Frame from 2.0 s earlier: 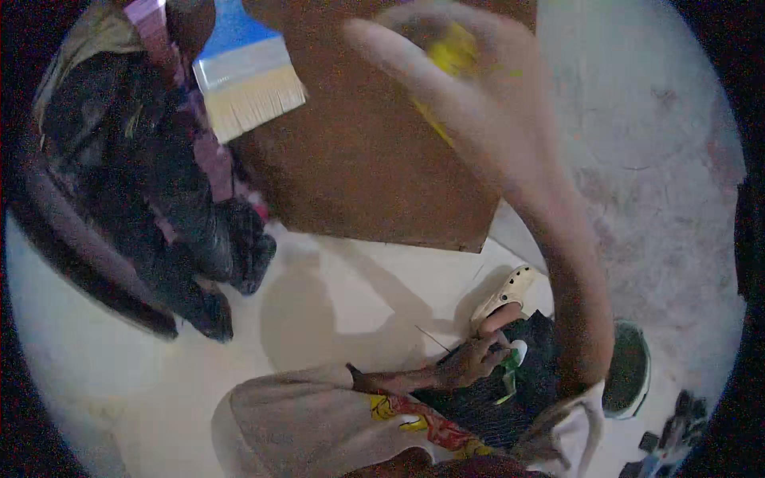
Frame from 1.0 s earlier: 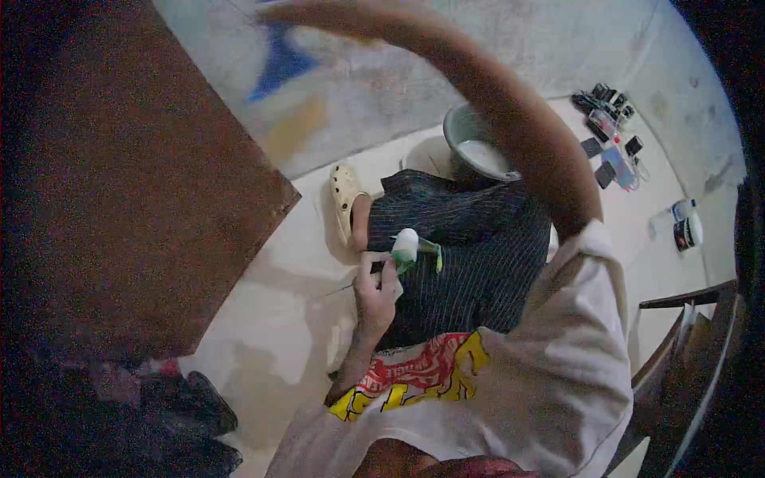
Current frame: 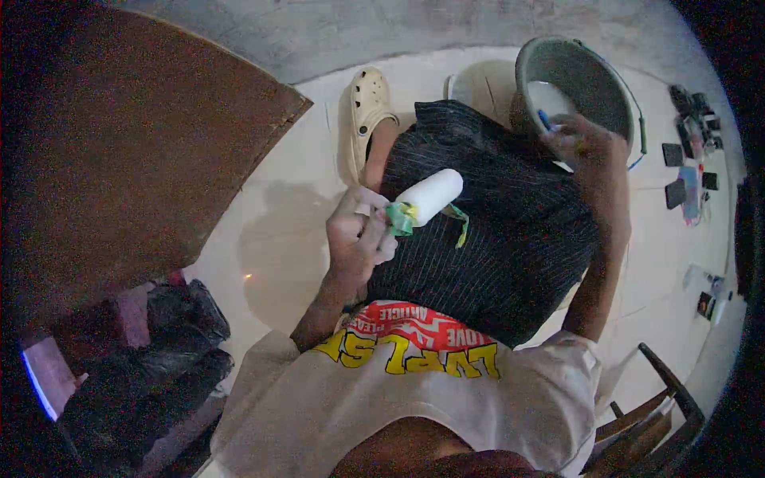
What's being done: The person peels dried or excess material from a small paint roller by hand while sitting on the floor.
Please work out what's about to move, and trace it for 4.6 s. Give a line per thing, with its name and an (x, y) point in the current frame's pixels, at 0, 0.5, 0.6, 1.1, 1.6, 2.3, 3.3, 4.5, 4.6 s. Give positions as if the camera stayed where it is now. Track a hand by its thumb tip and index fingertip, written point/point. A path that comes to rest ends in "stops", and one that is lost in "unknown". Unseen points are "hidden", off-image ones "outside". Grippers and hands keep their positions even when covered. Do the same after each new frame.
blue-handled paintbrush: (546, 122) (559, 134) stops
small white paint roller with green tie: (418, 203) (364, 190) (357, 189) (372, 178) (417, 147) (435, 158) (447, 186) (453, 223) (452, 222)
yellow plastic wrapper strip: (582, 146) (475, 198) (474, 201) (495, 193) (497, 238) (490, 170) (483, 226) (493, 219) (493, 221)
left hand: (379, 203)/(378, 211) (279, 220)/(292, 155) (277, 229)/(290, 155) (288, 178)/(300, 168) (363, 148)/(363, 146) (438, 206)/(425, 198) (415, 178)/(414, 183) (435, 205)/(416, 189) (436, 206)/(417, 192)
right hand: (550, 142)/(553, 126) (431, 206)/(427, 151) (429, 206)/(425, 152) (443, 195)/(444, 141) (441, 219)/(465, 169) (450, 151)/(453, 153) (452, 202)/(460, 206) (463, 194)/(471, 201) (464, 195)/(473, 197)

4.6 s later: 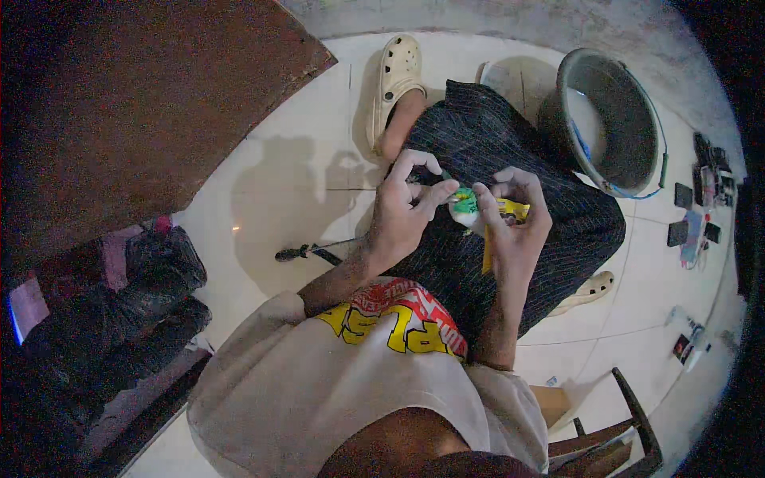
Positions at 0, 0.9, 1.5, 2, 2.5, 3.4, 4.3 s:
small white paint roller with green tie: (465, 206) (478, 166) (483, 159) (488, 178) (489, 175) (486, 183) (481, 191)
yellow plastic wrapper strip: (508, 213) (507, 236) (496, 231) (493, 234) (514, 232) (523, 213) (497, 223)
left hand: (450, 186)/(433, 168) (451, 185)/(446, 135) (459, 190)/(447, 124) (464, 191)/(469, 164) (465, 203)/(462, 184) (455, 193)/(467, 178) (452, 189)/(462, 174)
right hand: (483, 180)/(491, 184) (490, 195)/(507, 195) (476, 190)/(472, 191) (473, 203)/(481, 199) (484, 201)/(497, 194) (497, 183)/(503, 181) (472, 201)/(490, 172)

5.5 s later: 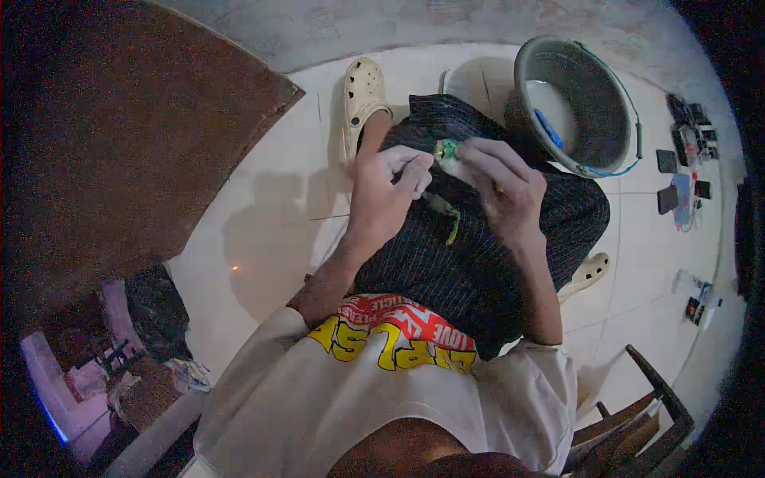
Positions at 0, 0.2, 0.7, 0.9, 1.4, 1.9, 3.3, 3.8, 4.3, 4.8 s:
small white paint roller with green tie: (454, 160) (453, 163) (449, 159) (452, 178) (454, 176) (460, 165) (445, 190) (466, 182) (472, 181) (475, 185)
yellow plastic wrapper strip: (497, 186) (500, 175) (491, 214) (484, 246) (467, 254) (493, 231) (486, 212) (474, 244) (472, 247) (478, 256)
left hand: (426, 155)/(429, 155) (426, 160)/(429, 164) (412, 160)/(417, 170) (397, 171)/(405, 184) (401, 171)/(404, 176) (439, 194)/(436, 188) (412, 213)/(413, 212) (430, 203)/(427, 201) (439, 208)/(438, 208) (442, 207)/(437, 206)
right hand: (468, 170)/(456, 150) (471, 159)/(463, 145) (468, 182)/(471, 172) (460, 205)/(477, 198) (432, 217)/(456, 194) (468, 190)/(479, 177) (472, 193)/(474, 190) (471, 212)/(463, 203) (467, 214)/(468, 197) (470, 222)/(476, 206)

